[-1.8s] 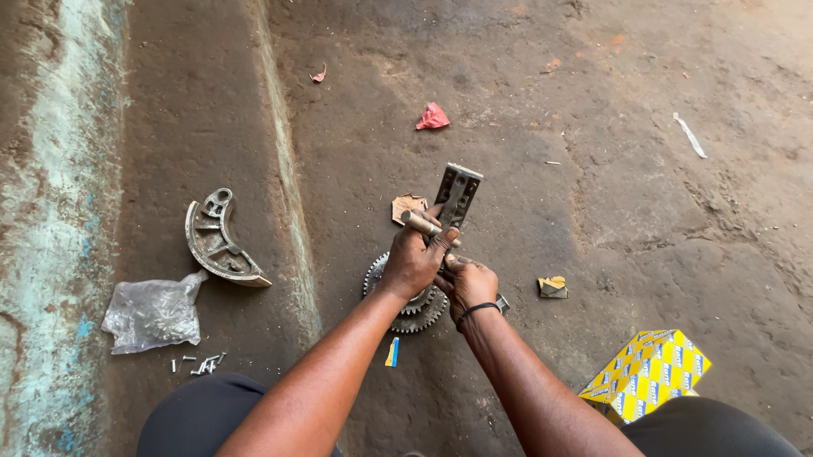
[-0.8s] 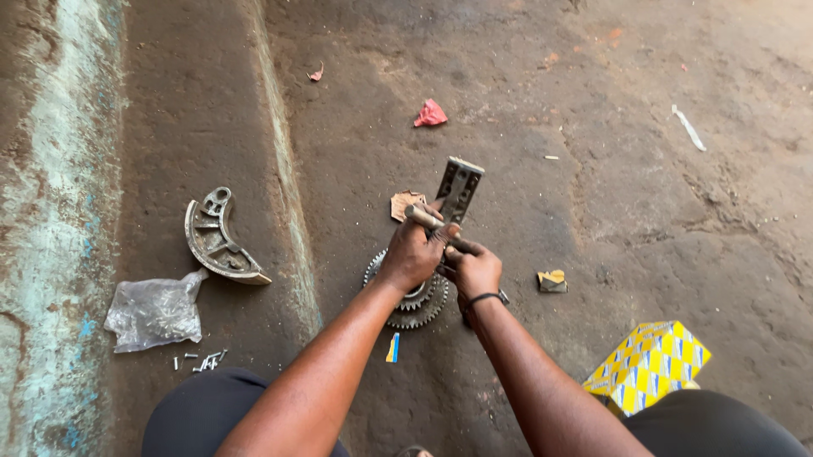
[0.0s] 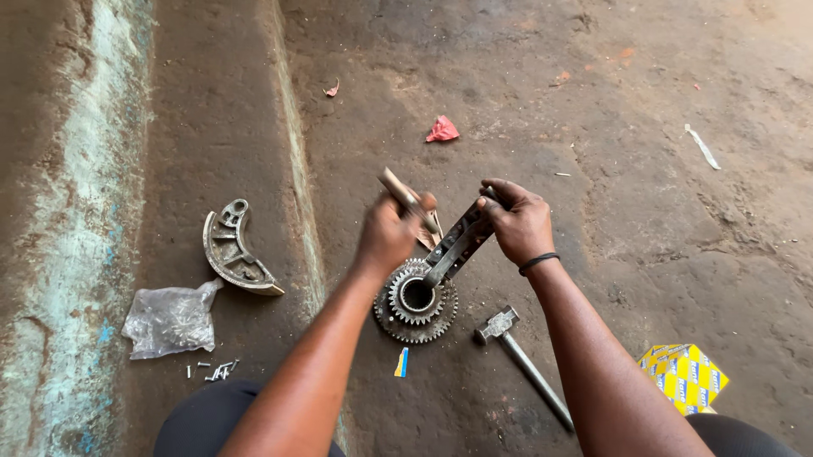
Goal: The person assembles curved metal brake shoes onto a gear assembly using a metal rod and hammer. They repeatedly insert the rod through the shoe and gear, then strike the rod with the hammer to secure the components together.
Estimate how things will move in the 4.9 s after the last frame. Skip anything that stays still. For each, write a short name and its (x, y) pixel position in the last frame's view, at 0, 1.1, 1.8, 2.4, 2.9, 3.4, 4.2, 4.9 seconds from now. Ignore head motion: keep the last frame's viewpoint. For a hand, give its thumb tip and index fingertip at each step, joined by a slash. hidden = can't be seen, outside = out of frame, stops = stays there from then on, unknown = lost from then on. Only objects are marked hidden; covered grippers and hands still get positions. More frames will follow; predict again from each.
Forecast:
curved metal brake shoe with tan lining: (462, 239) (473, 230) (477, 232) stops
metal punch rod: (409, 201) (458, 235) stops
steel-handled hammer: (521, 357) (521, 357) (521, 357) (516, 349) (521, 323) (539, 263) (553, 253) (546, 245)
left hand: (430, 200)/(423, 205) (477, 242)/(467, 222) (466, 256)/(461, 233) (468, 254)/(460, 243) (468, 253)/(462, 246) (472, 252)/(464, 247) (468, 254)/(460, 249) (468, 257)/(460, 247)
right hand: (482, 199)/(486, 182) (486, 195)/(495, 178) (487, 198)/(499, 179) (504, 342)/(514, 327) (499, 330)/(509, 332) (489, 240)/(496, 218) (521, 242)/(517, 223) (517, 228)/(510, 201)

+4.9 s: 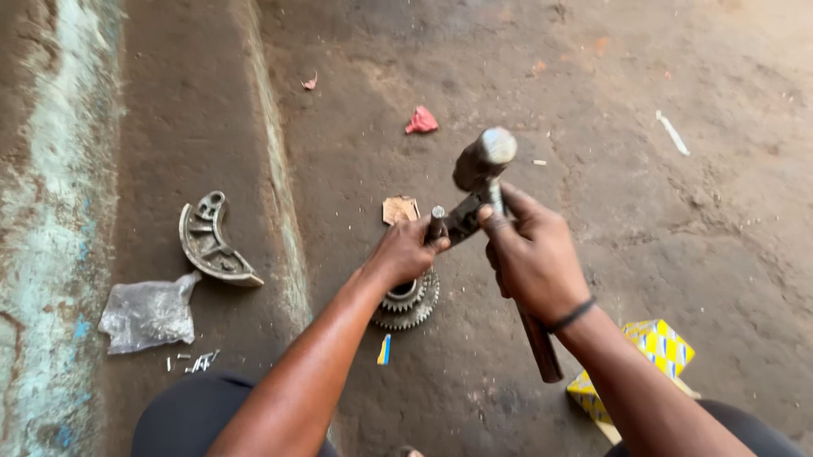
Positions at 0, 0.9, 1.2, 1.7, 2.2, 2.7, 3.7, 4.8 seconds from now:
curved metal brake shoe with tan lining: (460, 222) (459, 216) (463, 220) (459, 213) (401, 205) (394, 226) (429, 240) (447, 210)
metal punch rod: (437, 226) (434, 224) (438, 226) (432, 217) (370, 195) (351, 234) (345, 209) (349, 203)
steel-handled hammer: (500, 216) (539, 172) (580, 138) (525, 255) (507, 329) (475, 356) stops
left hand: (446, 244)/(439, 234) (445, 237)/(437, 229) (447, 239)/(440, 232) (443, 229)/(432, 215) (385, 197)/(405, 188) (386, 246)/(385, 218) (370, 195)/(373, 200) (374, 199)/(374, 178)
right hand: (487, 210)/(481, 185) (525, 178)/(522, 143) (540, 189)/(542, 162) (516, 240)/(521, 242) (498, 316)/(502, 309) (409, 281)/(424, 226) (462, 221)/(424, 235) (511, 175)/(476, 183)

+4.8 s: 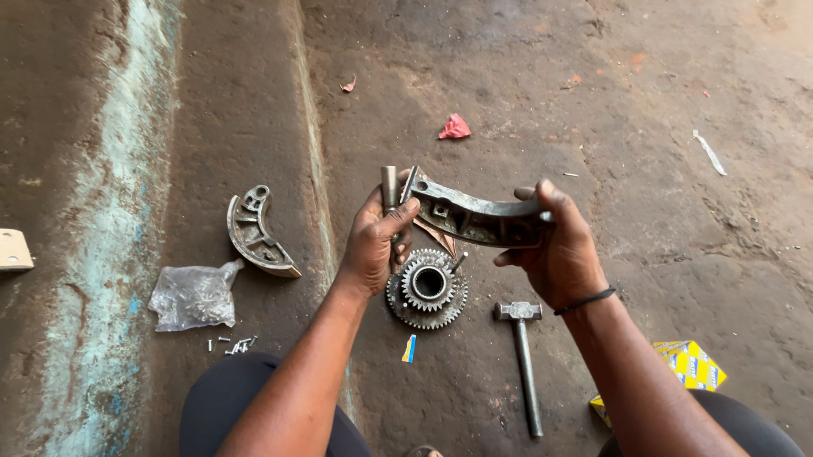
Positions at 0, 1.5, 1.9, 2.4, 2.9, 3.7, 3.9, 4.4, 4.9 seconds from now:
curved metal brake shoe with tan lining: (480, 216) (459, 219) (419, 237) (222, 240) (237, 261) (226, 260) stops
curved metal brake shoe with tan lining: hidden hidden outside outside outside outside outside (13, 325) (450, 269)
metal punch rod: (390, 203) (367, 199) (273, 207) (175, 216) (194, 230) (500, 221) (498, 221) (522, 221) (504, 254)
left hand: (415, 201)/(414, 181) (393, 212)/(395, 168) (418, 204)/(422, 209) (222, 205)/(205, 207) (212, 223)/(181, 243) (148, 342)/(165, 258) outside (69, 388)/(68, 327) (456, 265)/(425, 243)
right hand: (552, 186)/(513, 192) (546, 200)/(487, 191) (484, 219)/(437, 232) (470, 225)/(463, 228) (453, 243)/(451, 237) (484, 239)/(478, 234) (481, 241)/(474, 236) (504, 230)/(498, 224) (490, 257)/(485, 257)

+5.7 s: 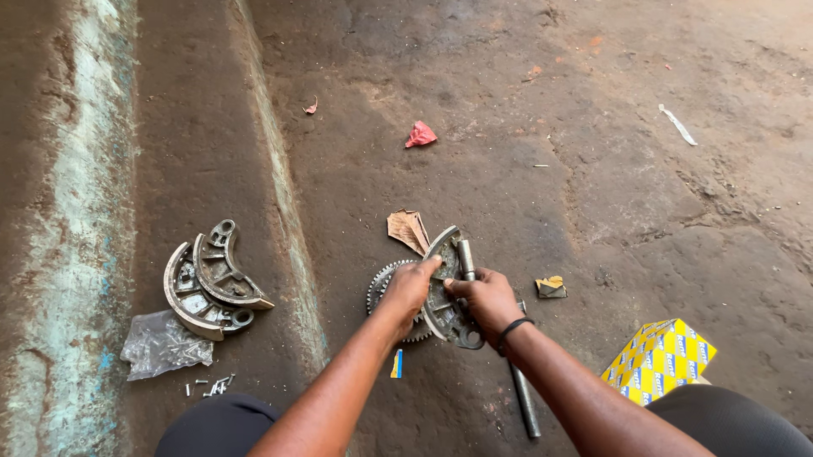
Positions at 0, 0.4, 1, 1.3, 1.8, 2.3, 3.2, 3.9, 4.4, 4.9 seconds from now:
curved metal brake shoe with tan lining: (443, 292) (442, 298) (450, 307) (457, 325) (462, 328) (429, 278) (454, 314) (411, 261) (439, 253) (449, 331)
metal punch rod: (467, 269) (462, 276) (484, 268) (505, 247) (512, 243) (495, 249) (486, 270) (478, 275) (501, 222) (475, 256)
left hand: (434, 261)/(438, 276) (425, 265)/(442, 282) (457, 287)/(442, 302) (465, 304)/(448, 319) (482, 325)/(462, 327) (438, 265)/(439, 274) (465, 335)/(439, 284) (423, 249)/(398, 254) (353, 217)/(423, 247) (474, 320)/(469, 316)
right hand: (448, 283)/(452, 285) (443, 293)/(454, 297) (479, 282)/(474, 279) (497, 258)/(493, 256) (502, 246)/(500, 250) (478, 256)/(482, 259) (488, 283)/(482, 290) (462, 248)/(466, 264) (487, 232)/(491, 229) (471, 286)/(473, 268)

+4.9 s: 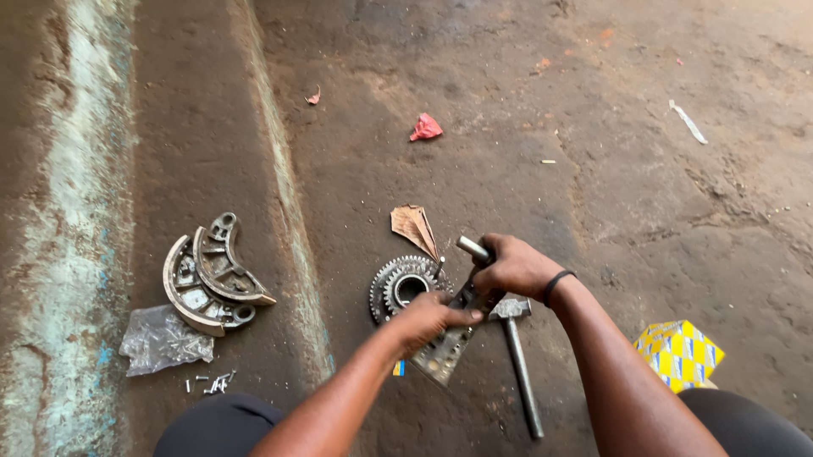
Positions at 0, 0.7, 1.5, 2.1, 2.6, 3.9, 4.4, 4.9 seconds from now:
curved metal brake shoe with tan lining: (453, 330) (454, 308) (430, 255) (435, 256) (444, 244) (456, 238) stops
metal punch rod: (480, 254) (498, 216) (494, 217) (461, 228) (459, 226) (451, 232) stops
steel-handled hammer: (516, 352) (516, 352) (516, 352) (516, 352) (516, 352) (514, 341) (518, 240) (502, 234)
left hand: (478, 318)/(473, 314) (470, 298)/(460, 295) (439, 240)/(438, 253) (450, 242)/(429, 229) (442, 251)/(440, 232) (458, 249)/(443, 235) stops
right hand: (476, 284)/(478, 266) (491, 227)/(498, 224) (480, 226)/(493, 228) (456, 235)/(462, 228) (453, 236)/(456, 226) (498, 332)/(524, 329) (503, 230)/(507, 236) (479, 227)/(485, 176)

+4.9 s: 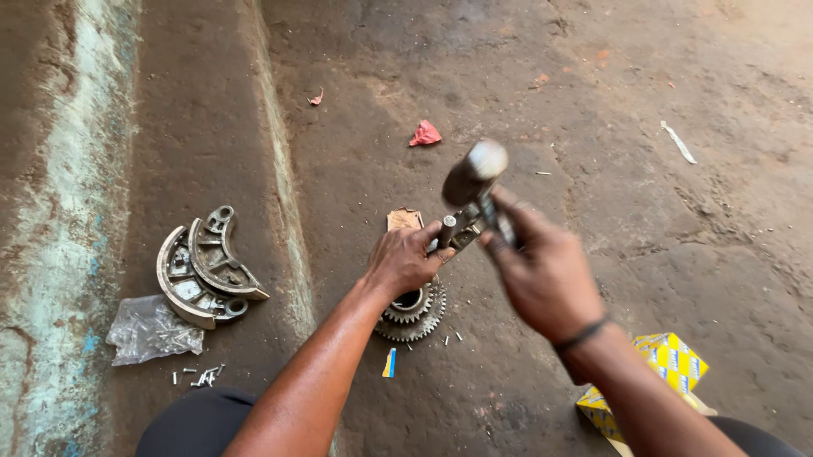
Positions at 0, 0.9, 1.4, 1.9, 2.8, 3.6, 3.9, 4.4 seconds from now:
curved metal brake shoe with tan lining: (453, 237) (452, 239) (451, 239) (452, 240) (438, 242) (425, 262) (414, 250) (429, 258)
metal punch rod: (446, 234) (448, 236) (447, 236) (446, 236) (425, 242) (389, 248) (380, 238) (393, 246)
steel-handled hammer: (502, 228) (560, 160) (595, 96) (524, 183) (509, 333) (513, 351) stops
small metal rivet: (459, 336) (459, 336) (459, 336) (459, 336) (459, 336) (462, 296) (451, 242) (454, 254)
left hand: (451, 252)/(441, 235) (452, 254)/(444, 239) (450, 253)/(440, 239) (453, 255)/(444, 236) (432, 249)/(421, 236) (411, 254)/(412, 244) (402, 241)/(402, 235) (417, 245)/(422, 237)
right hand: (476, 229)/(484, 179) (527, 198)/(544, 143) (571, 170)/(602, 100) (503, 213)/(521, 156) (500, 346)/(517, 316) (458, 285)/(468, 291) (455, 243)/(450, 246) (454, 252)/(461, 251)

